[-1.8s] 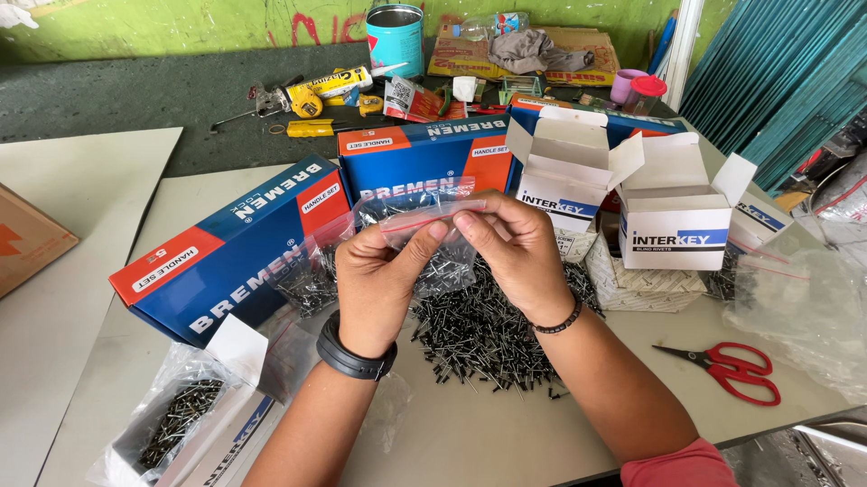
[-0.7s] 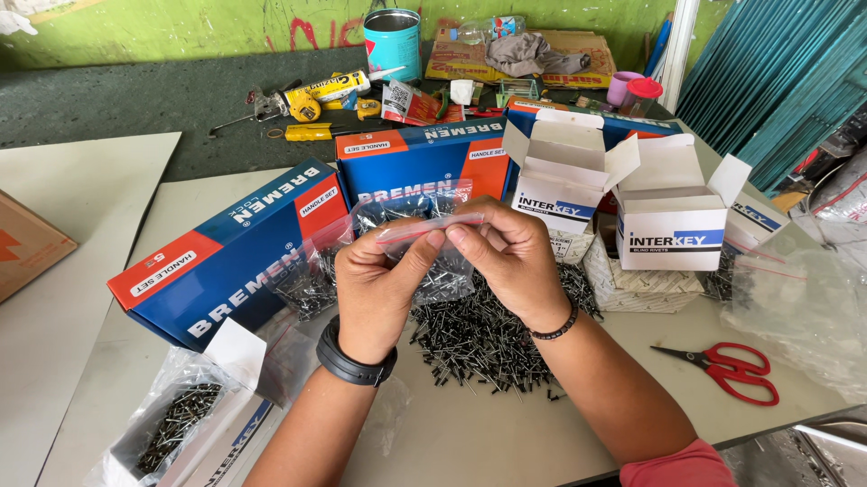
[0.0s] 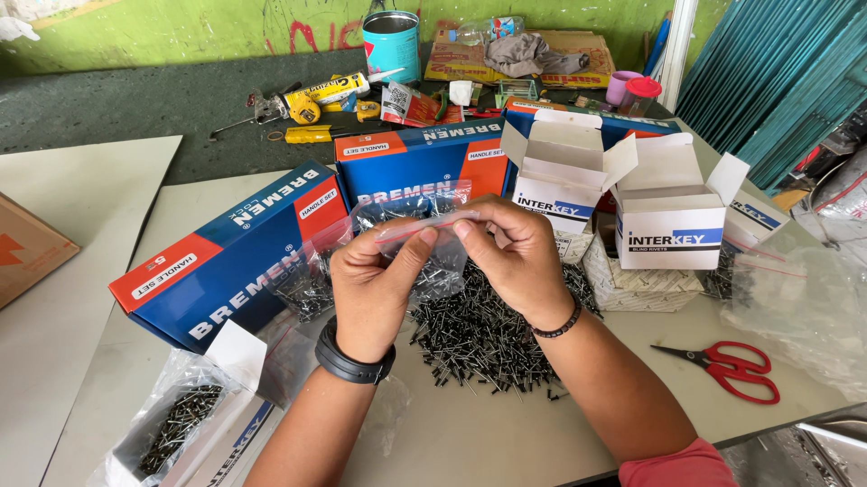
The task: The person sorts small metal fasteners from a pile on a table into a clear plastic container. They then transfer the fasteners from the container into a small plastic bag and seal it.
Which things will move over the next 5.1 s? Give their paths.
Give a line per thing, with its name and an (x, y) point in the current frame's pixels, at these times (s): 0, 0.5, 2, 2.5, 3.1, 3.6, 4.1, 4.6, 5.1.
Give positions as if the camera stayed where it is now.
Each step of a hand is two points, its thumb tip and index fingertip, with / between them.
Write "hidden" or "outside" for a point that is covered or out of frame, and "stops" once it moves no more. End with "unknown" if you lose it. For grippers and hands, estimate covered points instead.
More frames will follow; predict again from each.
small zip bag filled with rivets: (433, 261) (434, 258) (457, 276) (467, 261) (461, 277) (454, 276) (479, 261) (465, 271) (465, 285)
left hand: (435, 235)/(430, 227) (438, 238)/(428, 226) (445, 255)/(442, 244) (427, 253)/(426, 243) (405, 253)/(406, 258) (447, 258)/(446, 251) (438, 259)/(435, 256) (437, 261)/(437, 254) (454, 268)/(455, 267)
right hand: (452, 225)/(445, 218) (471, 220)/(452, 217) (472, 233)/(461, 229) (490, 217)/(481, 215) (496, 244)/(477, 240) (465, 250)/(458, 247) (505, 227)/(492, 224) (483, 246)/(476, 236) (468, 270)/(465, 254)

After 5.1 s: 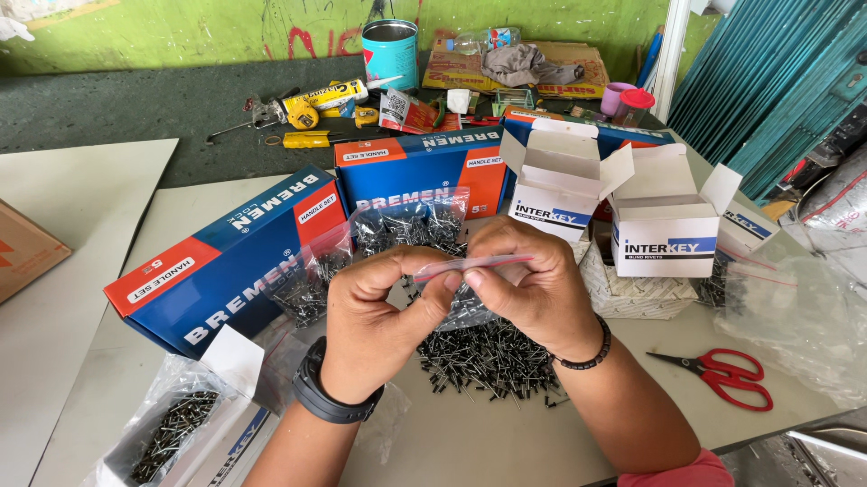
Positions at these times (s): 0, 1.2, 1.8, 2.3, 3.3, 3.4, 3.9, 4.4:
small zip bag filled with rivets: (467, 291) (478, 290) (576, 241) (486, 277) (458, 278) (458, 279) (460, 280) (455, 285)
left hand: (457, 273)/(458, 272) (462, 277)/(462, 277) (427, 256)/(424, 253) (490, 290)/(492, 250) (457, 271)/(455, 268) (455, 272)/(454, 269) (458, 274)/(456, 271) (425, 257)/(450, 269)
right hand: (471, 275)/(467, 260) (510, 249)/(504, 249) (605, 198)/(605, 205) (523, 231)/(513, 230) (477, 257)/(431, 234) (476, 258)/(433, 236) (478, 260)/(433, 239) (465, 265)/(425, 237)

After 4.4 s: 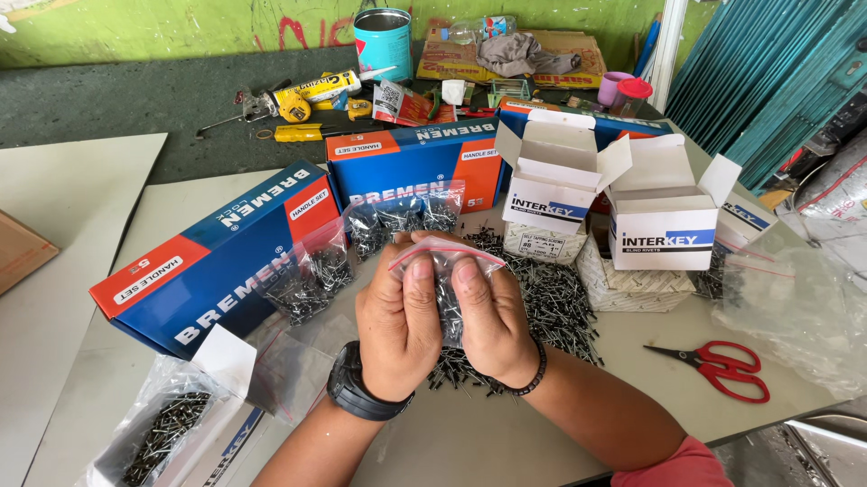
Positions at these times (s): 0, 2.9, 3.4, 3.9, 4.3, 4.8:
small zip bag filled with rivets: (446, 284) (465, 232) (458, 213) (465, 213) (462, 212) (453, 204)
right hand: (456, 263)/(415, 235) (481, 215)/(481, 225) (478, 192)/(473, 194) (475, 217)/(479, 202) (481, 201)/(479, 201) (458, 206)/(470, 168)

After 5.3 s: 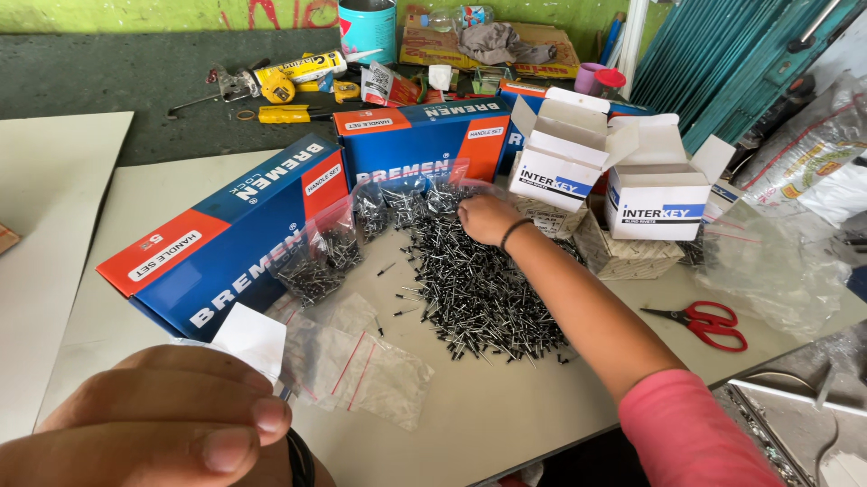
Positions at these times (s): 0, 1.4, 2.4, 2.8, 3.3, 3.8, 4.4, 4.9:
small empty clear zip bag: (389, 380) (389, 380) (389, 380) (389, 380) (389, 380) (393, 368) (448, 307) (450, 288)
left hand: (239, 476)/(244, 449) outside/(263, 453) (267, 482)/(263, 434) (378, 480)/(232, 413) (388, 371)/(366, 303) (430, 206)/(425, 217) (419, 252)/(432, 265) (425, 275)/(439, 283)
right hand: (456, 210)/(470, 232) (490, 205)/(462, 189) (465, 186)/(460, 157) (475, 291)/(463, 276) (534, 348)/(521, 301) (383, 332)/(392, 315) (432, 274)/(433, 271) (440, 262)/(441, 253)

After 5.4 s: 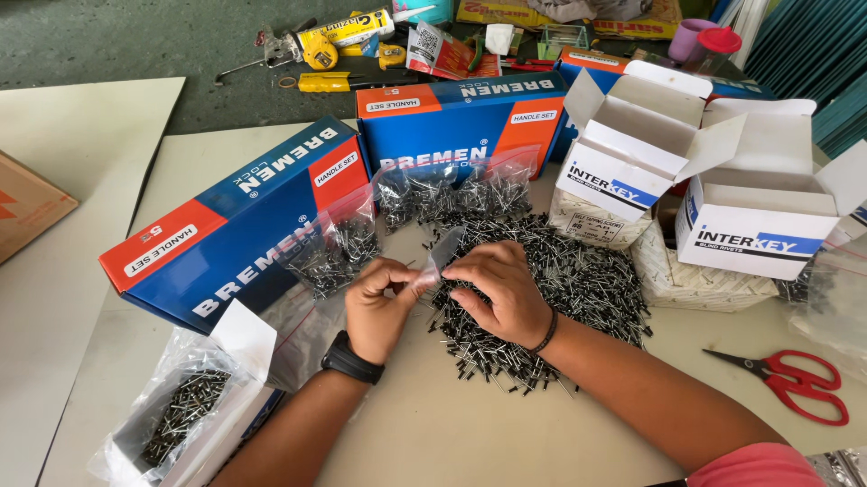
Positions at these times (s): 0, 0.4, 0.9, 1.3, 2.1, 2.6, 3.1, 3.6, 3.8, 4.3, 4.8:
small empty clear zip bag: (439, 260) (447, 282) (431, 285) (438, 280) (446, 315) (446, 325) (440, 310) (437, 277) (427, 263) (424, 270) (442, 313)
left hand: (432, 275)/(423, 274) (456, 308)/(447, 297) (439, 296)/(429, 311) (439, 310)/(435, 263) (455, 315)/(447, 286) (461, 323)/(448, 293) (454, 311)/(441, 292) (446, 310)/(410, 242) (408, 273)/(384, 235) (379, 255)/(368, 236) (449, 320)/(450, 274)
right hand: (453, 292)/(443, 274) (461, 283)/(451, 276) (455, 300)/(440, 283) (462, 291)/(441, 296) (450, 305)/(454, 308) (438, 323)/(438, 319) (442, 314)/(435, 308) (453, 304)/(443, 255) (456, 291)/(455, 237) (451, 297)/(448, 245) (438, 322)/(437, 312)

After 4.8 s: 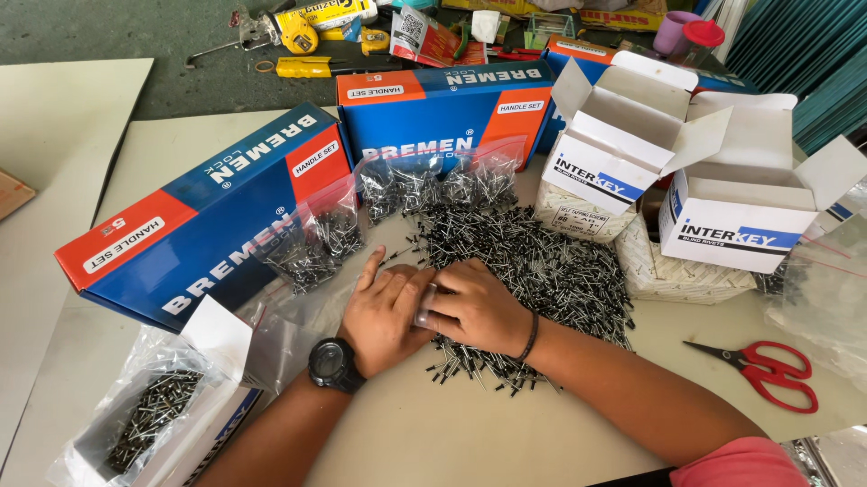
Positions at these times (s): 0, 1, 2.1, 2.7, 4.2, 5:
small empty clear zip bag: (425, 308) (409, 290) stops
left hand: (432, 315)/(434, 268) (430, 306)/(420, 274) (429, 307)/(414, 267) stops
right hand: (421, 317)/(420, 307) (511, 228)/(504, 229) (493, 238)/(487, 233) (461, 246)/(444, 227) (490, 253)/(485, 255) (468, 262)/(466, 243)

